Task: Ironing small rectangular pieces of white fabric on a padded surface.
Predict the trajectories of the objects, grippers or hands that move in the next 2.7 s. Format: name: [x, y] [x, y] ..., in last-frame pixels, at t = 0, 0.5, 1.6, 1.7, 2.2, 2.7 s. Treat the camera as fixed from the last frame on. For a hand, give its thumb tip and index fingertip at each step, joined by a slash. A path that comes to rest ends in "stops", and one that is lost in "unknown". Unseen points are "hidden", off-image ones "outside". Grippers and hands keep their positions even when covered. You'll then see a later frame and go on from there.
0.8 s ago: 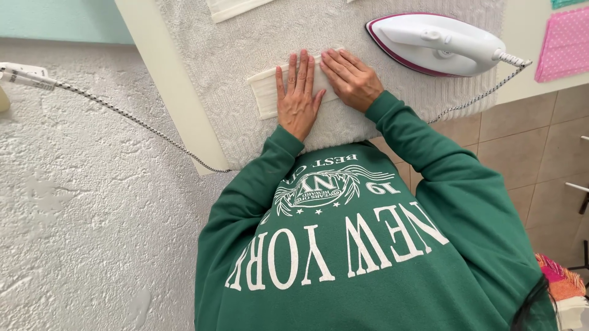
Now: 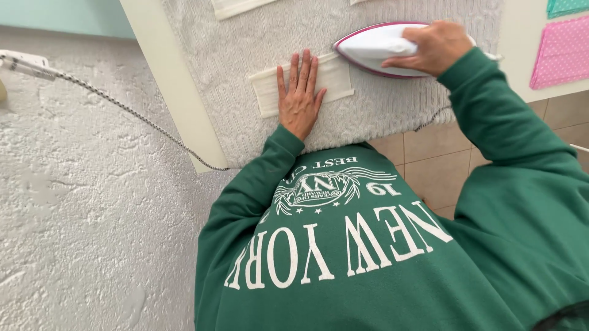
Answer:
white and pink clothes iron: [403, 50] [375, 51] [351, 54] [346, 56] [317, 60] [302, 67]
left hand: [325, 89]/[315, 58] [315, 91]/[301, 62] [254, 75]/[247, 79] [254, 75]/[247, 79] [251, 76]/[244, 79] [229, 85]/[219, 74]
right hand: [386, 63]/[413, 42] [357, 68]/[383, 48] [334, 70]/[358, 49] [328, 68]/[353, 49] [299, 76]/[323, 56] [283, 81]/[304, 61]

